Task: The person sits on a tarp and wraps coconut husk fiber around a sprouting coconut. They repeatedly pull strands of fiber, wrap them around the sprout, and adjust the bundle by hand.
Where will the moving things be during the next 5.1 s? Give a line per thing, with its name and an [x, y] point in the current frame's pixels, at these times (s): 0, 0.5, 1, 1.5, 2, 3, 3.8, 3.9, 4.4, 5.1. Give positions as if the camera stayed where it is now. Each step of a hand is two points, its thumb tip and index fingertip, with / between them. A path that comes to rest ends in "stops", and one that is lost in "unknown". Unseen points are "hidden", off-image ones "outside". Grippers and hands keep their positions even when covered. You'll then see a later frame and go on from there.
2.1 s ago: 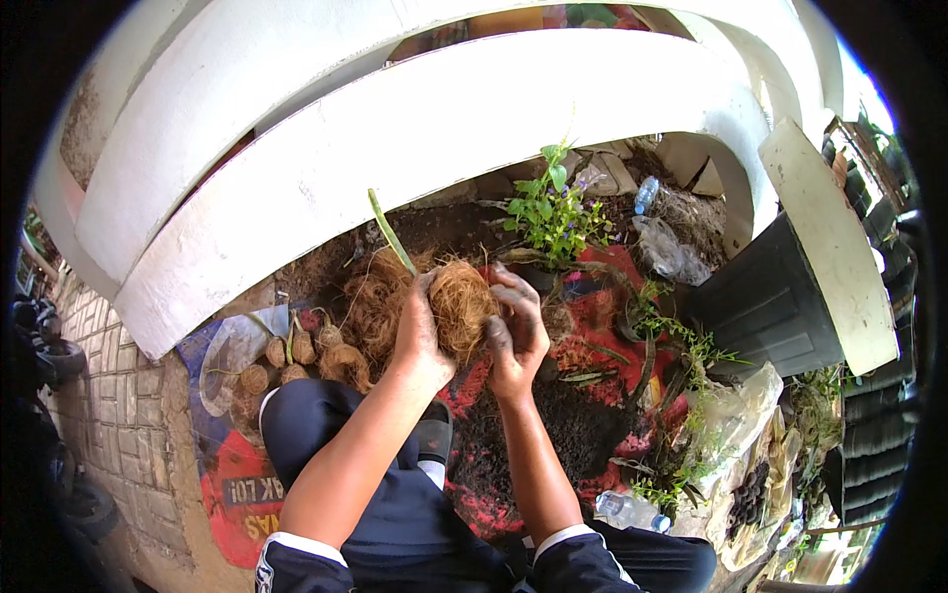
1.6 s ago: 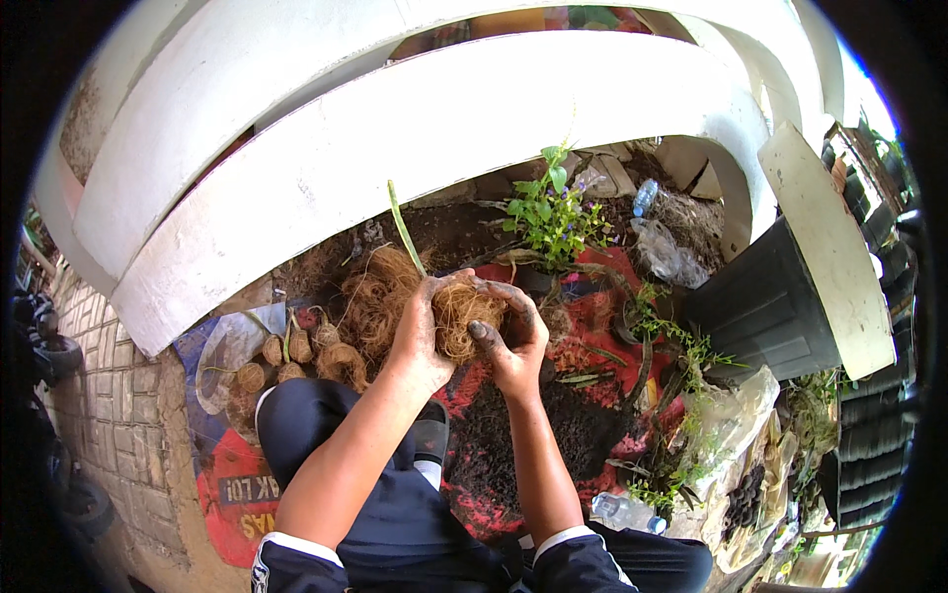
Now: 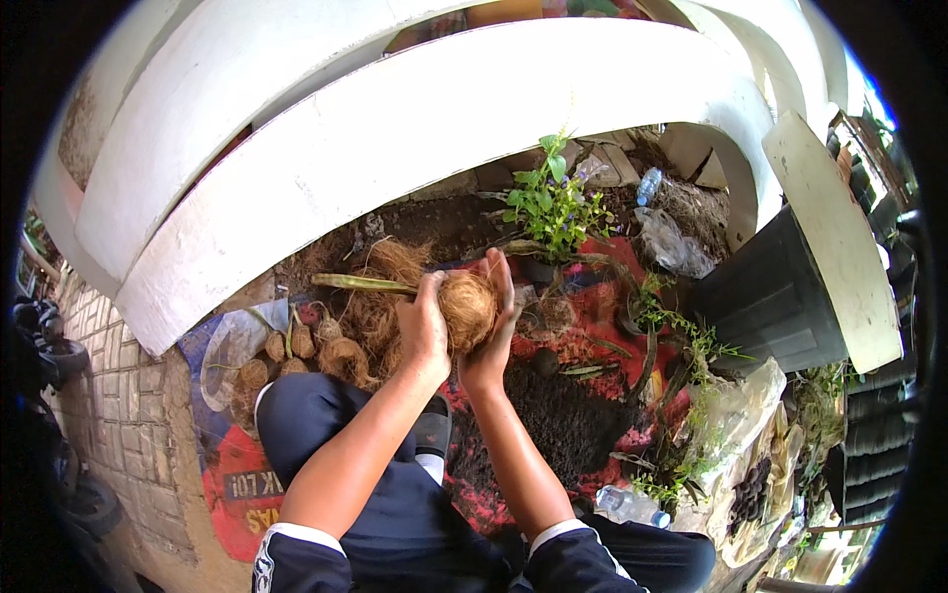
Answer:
fiber-wrapped coconut with green sprout: [465, 308] [478, 319] [482, 310] [461, 304] [447, 320] [455, 342] [448, 350] [448, 349] [453, 342] [463, 348]
left hand: [436, 275]/[459, 268] [460, 262]/[486, 284] [443, 273]/[468, 267] [425, 277]/[439, 269] [417, 327]/[442, 302] [415, 337]/[452, 313] [416, 345]/[449, 318] [419, 342]/[451, 317] [440, 325]/[451, 308] [453, 347]/[463, 318]
right hand: [491, 299]/[487, 267] [519, 291]/[488, 268] [489, 306]/[504, 283] [491, 282]/[485, 273] [465, 306]/[469, 277] [493, 302]/[490, 289] [449, 365]/[454, 316] [450, 362]/[455, 314] [469, 338]/[468, 296] [481, 319]/[481, 308]

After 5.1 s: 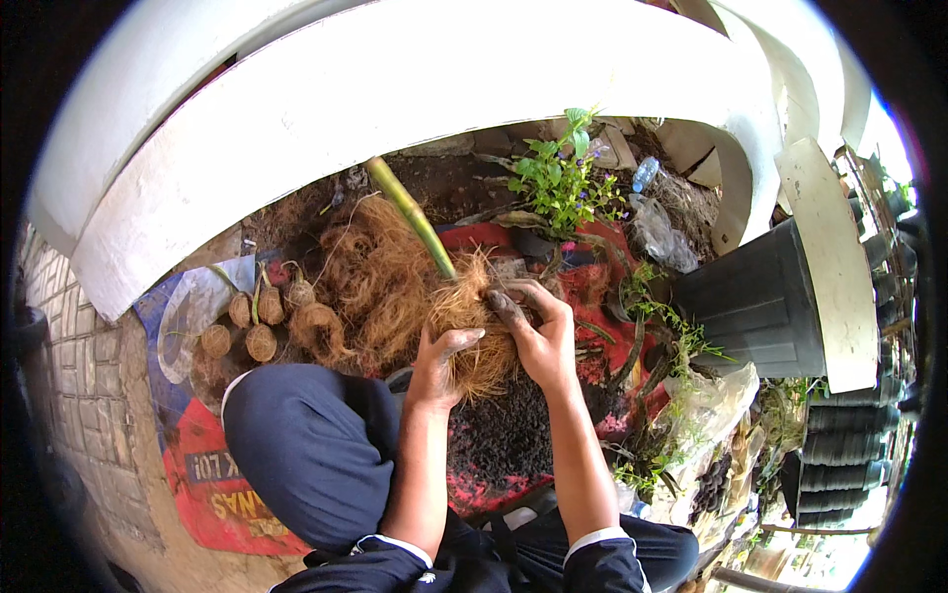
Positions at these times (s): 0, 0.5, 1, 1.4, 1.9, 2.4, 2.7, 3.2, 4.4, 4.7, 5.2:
fiber-wrapped coconut with green sprout: [472, 332] [474, 344] [478, 349] [479, 350] [478, 341] [486, 337] [489, 337] [484, 344] [454, 329] [460, 333] [471, 342]
left hand: [463, 331]/[470, 295] [442, 303]/[469, 288] [452, 310]/[475, 281] [451, 302]/[480, 292] [440, 294]/[476, 290] [434, 291]/[478, 289] [435, 293]/[479, 293] [451, 304]/[486, 296] [432, 311]/[449, 293] [427, 313]/[452, 291] [455, 310]/[456, 283]
right hand: [498, 301]/[496, 288] [470, 357]/[473, 306] [470, 358]/[474, 303] [475, 353]/[479, 312] [491, 335]/[494, 305] [517, 321]/[522, 296] [540, 309]/[542, 292] [509, 354]/[500, 313] [464, 338]/[477, 285] [461, 348]/[467, 289] [465, 355]/[475, 308]

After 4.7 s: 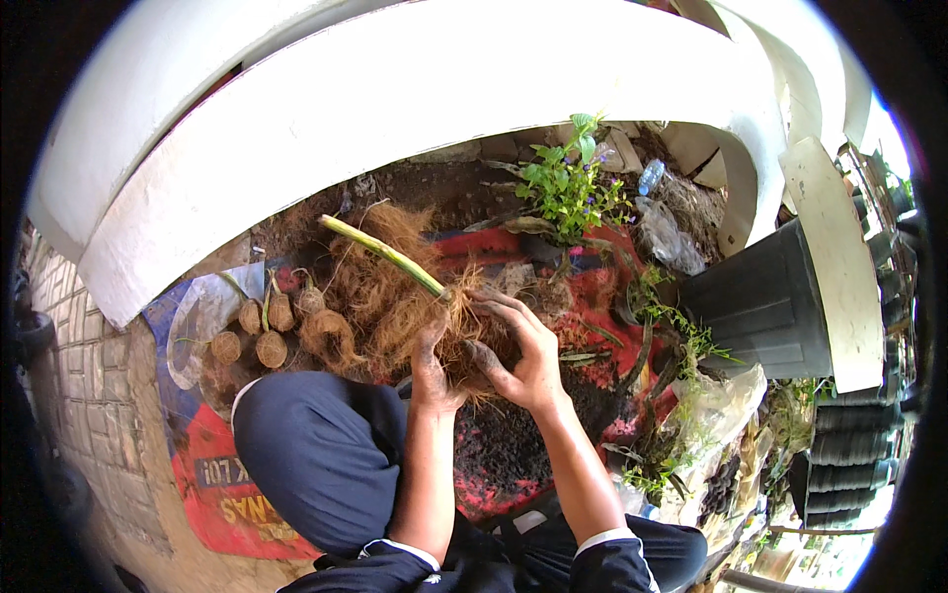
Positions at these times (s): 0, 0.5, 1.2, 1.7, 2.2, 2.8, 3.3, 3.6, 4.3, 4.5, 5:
fiber-wrapped coconut with green sprout: [471, 339] [482, 348] [470, 338] [466, 337] [473, 340] [478, 340] [491, 332] [493, 335] [491, 344] [476, 351] [501, 340]
left hand: [438, 320]/[463, 298] [466, 317]/[467, 290] [441, 314]/[469, 302] [433, 314]/[458, 297] [434, 317]/[464, 305] [448, 313]/[470, 284] [458, 312]/[484, 291] [462, 319]/[481, 292] [457, 324]/[466, 280] [431, 324]/[471, 303] [479, 312]/[492, 285]
right hand: [473, 354]/[477, 296] [476, 361]/[486, 314] [457, 366]/[477, 304] [469, 320]/[472, 296] [459, 357]/[469, 314] [496, 317]/[481, 308] [505, 328]/[505, 305] [535, 305]/[503, 286] [518, 306]/[490, 289] [512, 311]/[492, 286] [520, 321]/[514, 309]

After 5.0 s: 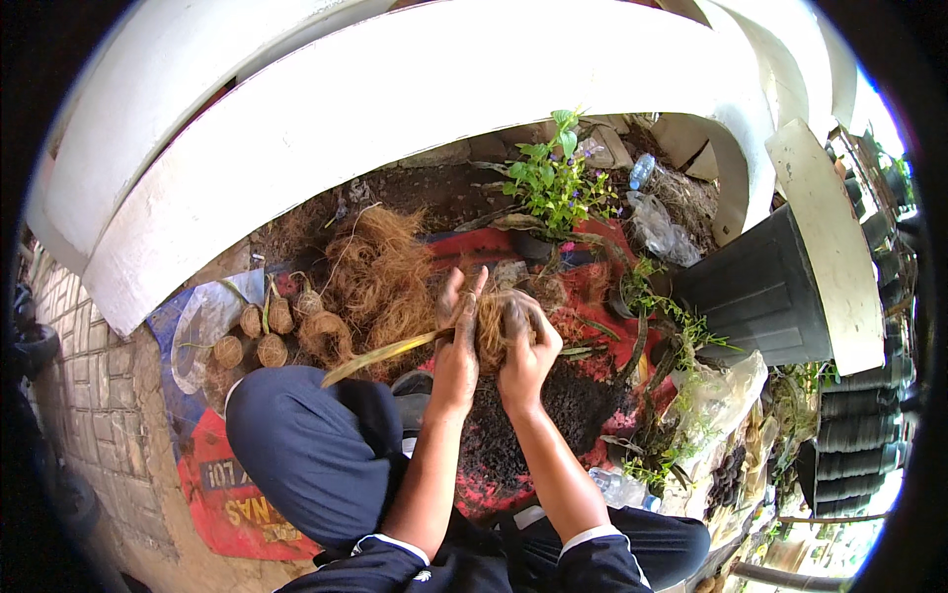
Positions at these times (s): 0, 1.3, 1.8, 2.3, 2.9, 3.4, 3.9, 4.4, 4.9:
fiber-wrapped coconut with green sprout: [487, 329] [480, 337] [487, 342] [487, 341] [488, 348] [474, 345] [493, 341] stops
left hand: [465, 302]/[478, 278] [458, 304]/[477, 296] [451, 301]/[479, 280] [455, 310]/[477, 279] [462, 318]/[488, 303] [448, 319]/[469, 304] [473, 311]/[489, 296] [451, 322]/[484, 312] [453, 313]/[482, 302]
right hand: [504, 310]/[499, 299] [482, 327]/[486, 310] [506, 309]/[492, 302] [501, 327]/[492, 308] [478, 367]/[480, 323] [480, 331]/[485, 296] [511, 320]/[500, 304] [473, 365]/[484, 333] [482, 369]/[489, 305]

